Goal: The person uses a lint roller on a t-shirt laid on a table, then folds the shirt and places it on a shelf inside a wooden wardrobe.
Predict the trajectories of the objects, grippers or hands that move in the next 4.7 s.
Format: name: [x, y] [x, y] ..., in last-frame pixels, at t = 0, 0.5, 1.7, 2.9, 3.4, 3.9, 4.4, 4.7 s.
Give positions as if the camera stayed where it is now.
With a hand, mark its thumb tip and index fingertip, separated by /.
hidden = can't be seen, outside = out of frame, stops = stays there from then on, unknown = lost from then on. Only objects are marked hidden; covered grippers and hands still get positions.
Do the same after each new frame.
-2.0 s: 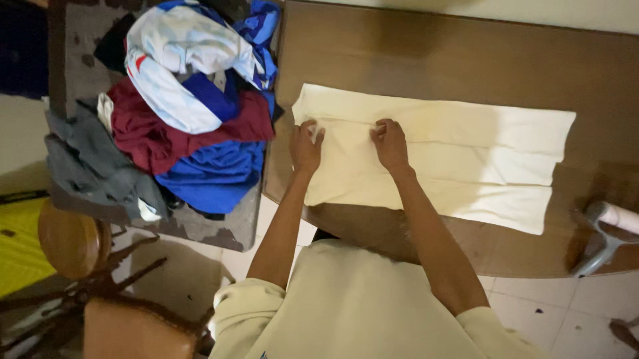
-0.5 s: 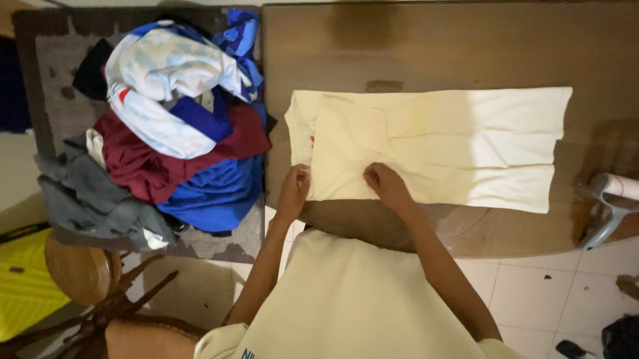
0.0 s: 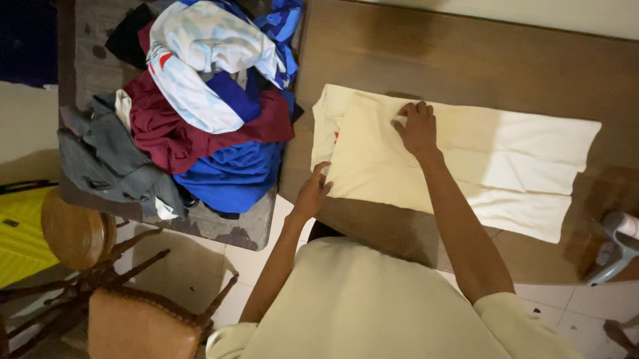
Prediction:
cream printed t-shirt: [449, 160] [444, 167] [450, 152] [426, 139] [424, 140] [417, 137] [431, 139] [425, 143]
left hand: [332, 185]/[328, 164] [326, 186]/[322, 171] [325, 186]/[319, 171] [400, 168]/[411, 149] [421, 164]/[422, 154] [432, 180]/[418, 148] [344, 167]/[330, 148] [321, 168]/[319, 151]
right hand: [393, 123]/[403, 114] [388, 126]/[397, 116] [402, 104]/[411, 94] [534, 179]/[540, 169] [530, 176]/[540, 162] [500, 179]/[529, 162] [496, 177]/[531, 161] [421, 156]/[425, 138]

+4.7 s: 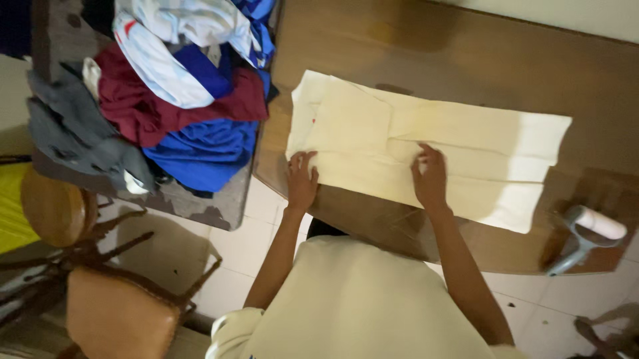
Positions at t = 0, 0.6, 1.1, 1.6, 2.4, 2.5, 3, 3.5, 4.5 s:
cream printed t-shirt: [419, 150] [434, 163] [431, 166] [445, 166] [435, 172] [433, 169] [423, 167] [380, 151] [373, 164]
left hand: [316, 170]/[314, 153] [322, 177]/[322, 161] [329, 129]/[325, 126] [338, 128]/[332, 118] [341, 182]/[347, 143] [336, 182]/[337, 139] [341, 172]/[345, 144] [421, 179]/[437, 170] [489, 166]/[497, 137]
right hand: [415, 161]/[420, 145] [340, 99]/[345, 92] [357, 132]/[365, 134] [394, 173]/[400, 173] [363, 161]/[386, 141] [361, 160]/[383, 139] [373, 142]/[396, 123] [470, 197]/[497, 192] [468, 199]/[477, 194]

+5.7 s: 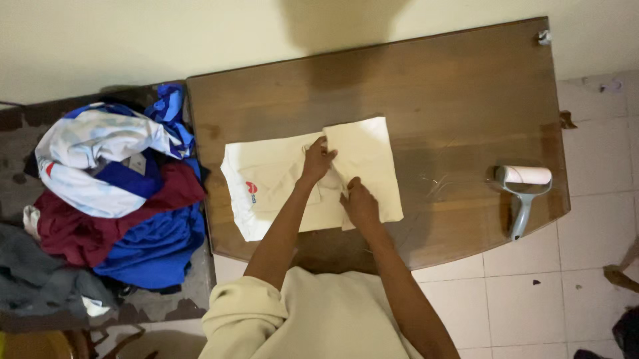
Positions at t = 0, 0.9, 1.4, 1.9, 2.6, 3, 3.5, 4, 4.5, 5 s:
cream printed t-shirt: [315, 179] [323, 177] [316, 172] [313, 171] [363, 158] [355, 154] [343, 164] stops
left hand: [337, 151]/[329, 139] [336, 152]/[327, 125] [366, 184]/[364, 156] [379, 214]/[382, 180] [338, 226]/[333, 212] [335, 229]/[324, 227] [322, 216]/[312, 214] [321, 203]/[323, 205] [315, 205]/[311, 200] [326, 238]/[320, 234]
right hand: [343, 197]/[352, 189] [342, 194]/[346, 190] [389, 155]/[395, 155] [387, 131]/[396, 131] [429, 210]/[432, 211] [411, 215]/[418, 218] [382, 189]/[388, 181] [332, 200]/[331, 187] [335, 188]/[340, 180] [331, 185]/[336, 176]

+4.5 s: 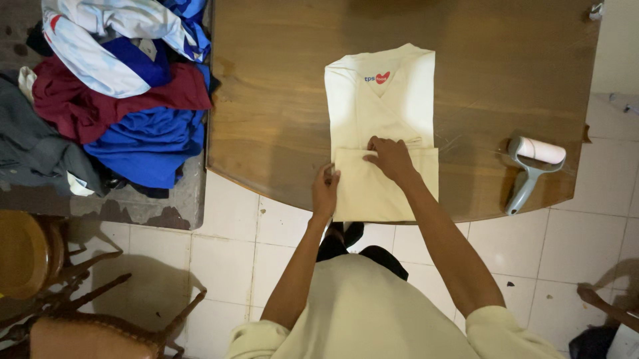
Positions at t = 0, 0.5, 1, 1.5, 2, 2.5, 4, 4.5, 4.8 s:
cream printed t-shirt: [383, 136] [383, 132] [382, 130] [385, 132] [397, 134] [397, 134] [387, 146] [387, 143] [390, 137]
left hand: [339, 173]/[334, 166] [343, 212]/[336, 206] [340, 210]/[334, 202] [378, 193]/[367, 163] [355, 179]/[343, 174] [353, 179]/[343, 167] [369, 190]/[371, 169] [371, 189]/[367, 165] [371, 185]/[363, 161]
right hand: [365, 159]/[372, 150] [361, 154]/[369, 145] [338, 156]/[338, 144] [393, 171]/[401, 153] [444, 172]/[452, 174] [438, 173]/[447, 173] [429, 169]/[438, 163] [393, 188]/[407, 165] [391, 186]/[404, 162]

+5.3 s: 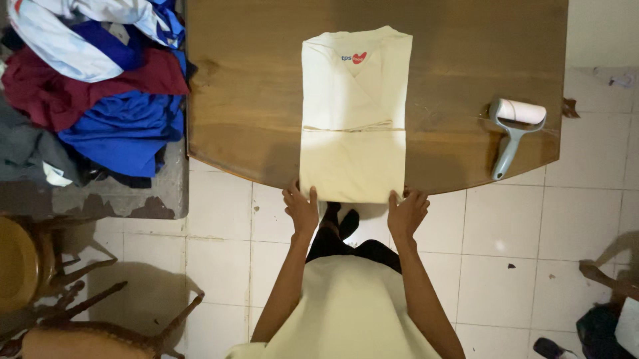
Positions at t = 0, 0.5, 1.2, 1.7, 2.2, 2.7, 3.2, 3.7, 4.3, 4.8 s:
left hand: [314, 189]/[296, 179] [308, 193]/[310, 189] [301, 125]/[295, 122] [310, 85]/[310, 89] [309, 84]/[307, 87] [303, 114]/[293, 101] [312, 148]/[303, 139] [314, 158]/[302, 137] [313, 159]/[303, 137] [307, 151]/[303, 143]
right hand: [391, 192]/[405, 190] [404, 193]/[409, 191] [433, 119]/[436, 116] [421, 84]/[423, 87] [416, 78]/[423, 83] [408, 112]/[418, 110] [410, 133]/[414, 134] [411, 130]/[418, 128] [412, 139]/[423, 131] [405, 130]/[416, 127]

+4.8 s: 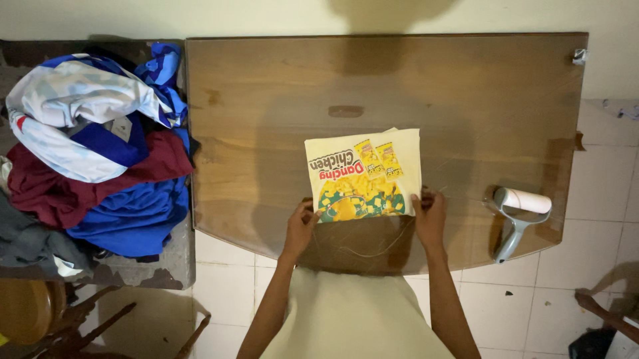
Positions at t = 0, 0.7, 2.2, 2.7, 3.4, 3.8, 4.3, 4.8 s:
cream printed t-shirt: [364, 176] [359, 179] [358, 186] [354, 186] [359, 184] [359, 182] stops
left hand: [320, 213]/[315, 205] [311, 208]/[305, 199] [318, 159]/[316, 151] [312, 153]/[311, 151] [305, 173]/[296, 156] [312, 216]/[304, 206] [318, 219]/[307, 202] [321, 219]/[305, 195]
right hand: [413, 197]/[424, 193] [410, 202]/[416, 200] [406, 150]/[410, 147] [408, 148]/[410, 145] [411, 181]/[422, 173] [404, 211]/[413, 211] [413, 207]/[417, 205] [413, 201]/[422, 197]

